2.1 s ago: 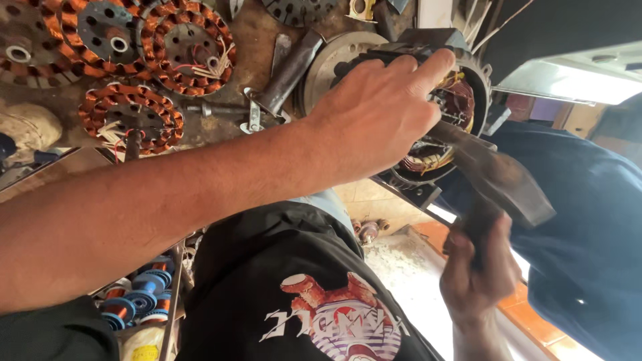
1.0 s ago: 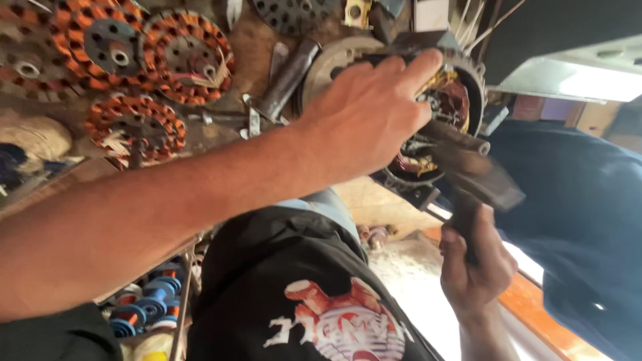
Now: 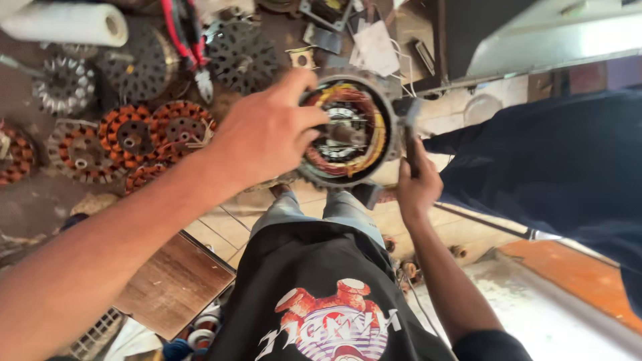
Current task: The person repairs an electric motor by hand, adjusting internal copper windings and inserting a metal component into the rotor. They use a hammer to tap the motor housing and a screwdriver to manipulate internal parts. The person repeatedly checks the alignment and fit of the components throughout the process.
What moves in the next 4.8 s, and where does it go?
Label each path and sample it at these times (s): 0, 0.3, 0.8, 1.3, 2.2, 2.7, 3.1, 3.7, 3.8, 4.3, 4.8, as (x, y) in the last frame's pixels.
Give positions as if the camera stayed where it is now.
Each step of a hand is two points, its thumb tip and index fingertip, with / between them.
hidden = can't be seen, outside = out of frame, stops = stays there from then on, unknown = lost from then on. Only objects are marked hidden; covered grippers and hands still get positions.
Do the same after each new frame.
hammer with wooden handle: (409, 135) (382, 130) hidden hidden hidden hidden hidden hidden hidden hidden (419, 99)
steel socket pipe: (250, 125) (250, 125) (250, 125) (250, 125) (250, 125) (250, 125) (250, 125) (250, 125) (250, 125) (250, 125) (256, 107)
left hand: (315, 137)/(322, 121) (309, 160)/(312, 114) (326, 179)/(305, 166) (304, 207)/(283, 204) (348, 177)/(314, 171) (357, 155)/(300, 153) (358, 159)/(302, 154) (359, 156)/(298, 154) (360, 157)/(302, 153) (270, 157)/(248, 155) (259, 95)/(230, 74)
right hand: (403, 148)/(421, 119) (376, 136)/(384, 111) (341, 110)/(319, 107) (356, 100)/(331, 97) (364, 78)/(340, 89) (356, 94)/(339, 97) (365, 82)/(350, 83) (365, 76)/(347, 82) (362, 84)/(344, 90) (393, 3)/outside (414, 126)/(417, 113)

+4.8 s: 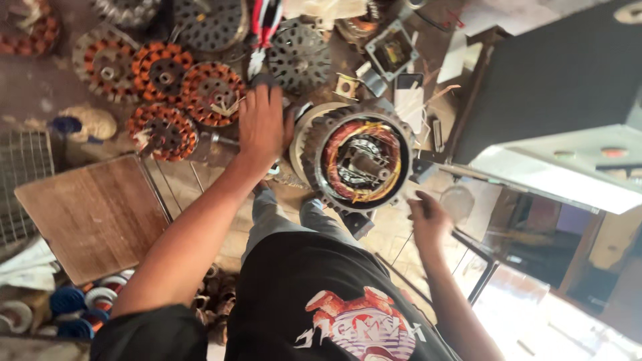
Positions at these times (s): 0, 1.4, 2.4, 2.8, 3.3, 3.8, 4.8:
hammer with wooden handle: (422, 170) (439, 281) (407, 251) (435, 270) (450, 239) (427, 243) (548, 240)
steel socket pipe: (293, 113) (298, 177) (322, 152) (336, 158) hidden hidden (324, 148)
left hand: (298, 104)/(283, 76) (320, 204)/(326, 173) (319, 175)/(330, 133) (318, 183)/(332, 159) (337, 194)/(350, 168) (330, 189)/(354, 168) (338, 184)/(349, 156)
right hand: (409, 191)/(415, 180) (446, 324)/(499, 301) (435, 303)/(457, 283) (464, 299)/(506, 332) (474, 275)/(494, 301) (448, 283)/(476, 290) (505, 264)/(567, 253)

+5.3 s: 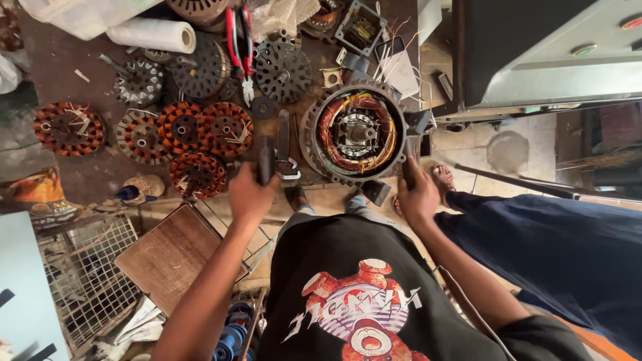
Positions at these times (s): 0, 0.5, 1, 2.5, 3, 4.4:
hammer with wooden handle: (413, 148) (349, 204) stops
steel socket pipe: (266, 160) (284, 129) (284, 135) stops
left hand: (281, 171)/(263, 163) (289, 131)/(267, 125) (324, 168)/(316, 159) (349, 154)/(329, 145) (354, 150)/(309, 146) (365, 148)/(319, 143)
right hand: (398, 170)/(410, 143) (441, 128)/(453, 107) (365, 115)/(344, 118) (380, 116)/(352, 123) (381, 107)/(356, 118) (376, 108)/(359, 114)

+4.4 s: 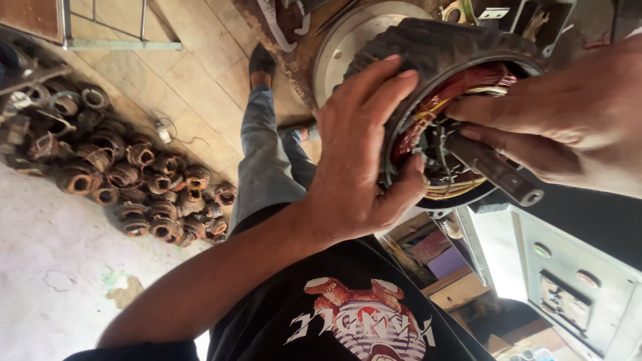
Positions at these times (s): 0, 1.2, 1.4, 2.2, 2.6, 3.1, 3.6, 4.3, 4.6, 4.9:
left hand: (411, 159)/(399, 86) (408, 141)/(420, 82) (397, 147)/(402, 83) (407, 141)/(410, 78) (402, 147)/(398, 81) (416, 140)/(430, 76) (433, 148)/(432, 113) (424, 156)/(446, 93) (401, 158)/(431, 104) (421, 158)/(443, 117)
right hand: (471, 137)/(455, 118) (485, 136)/(468, 103) (478, 133)/(467, 116) (486, 131)/(472, 114) (496, 141)/(474, 122) (507, 149)/(480, 120) (492, 143)/(482, 115) (522, 222)/(528, 207) (449, 248)/(451, 235) (417, 261)/(419, 246)

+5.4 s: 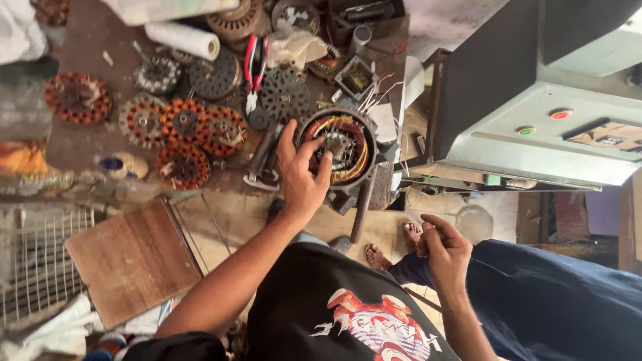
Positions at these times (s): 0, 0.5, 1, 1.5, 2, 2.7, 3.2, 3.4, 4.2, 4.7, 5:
black disc with centre hole: (259, 119) (259, 119) (259, 119) (259, 119) (259, 119) (271, 130) (284, 140) (311, 143) (314, 139) (328, 145) (319, 143)
left hand: (328, 156)/(320, 143) (319, 174)/(311, 144) (315, 181)/(309, 148) (319, 177)/(310, 143) (231, 191)/(221, 173) (263, 118)/(270, 105) (288, 154)/(286, 119) (316, 161)/(319, 121) (318, 157)/(321, 118) (324, 161)/(328, 114) (310, 148)/(316, 108)
right hand: (427, 226)/(422, 217) (388, 213)/(386, 205) (349, 174)/(352, 163) (346, 173)/(351, 158) (380, 170)/(385, 160) (416, 172)/(417, 168) (363, 184)/(374, 167) (335, 174)/(351, 138) (336, 173)/(345, 141) (334, 174)/(343, 143) (329, 177)/(340, 143)

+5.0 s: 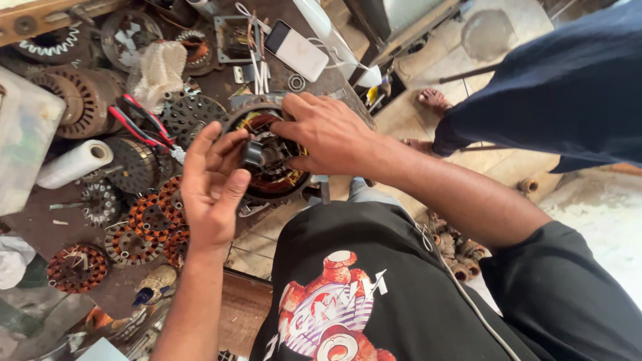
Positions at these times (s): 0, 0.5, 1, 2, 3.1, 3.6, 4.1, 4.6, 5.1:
black disc with centre hole: (252, 153) (256, 164) (251, 169) (245, 169) (239, 180) (225, 187) (232, 184) (269, 157) (266, 163)
left hand: (245, 173)/(215, 125) (253, 186)/(224, 134) (269, 181)/(244, 128) (265, 180)/(222, 128) (257, 189)/(204, 152) (246, 204)/(207, 167) (269, 211)/(209, 167) (279, 180)/(244, 143) (281, 176)/(253, 137)
right hand: (295, 166)/(273, 127) (290, 168)/(271, 128) (286, 168)/(272, 136) (282, 169)/(270, 144) (285, 179)/(275, 145) (283, 162)/(276, 147) (282, 169)/(271, 149) (292, 164)/(272, 131) (297, 171)/(275, 139)

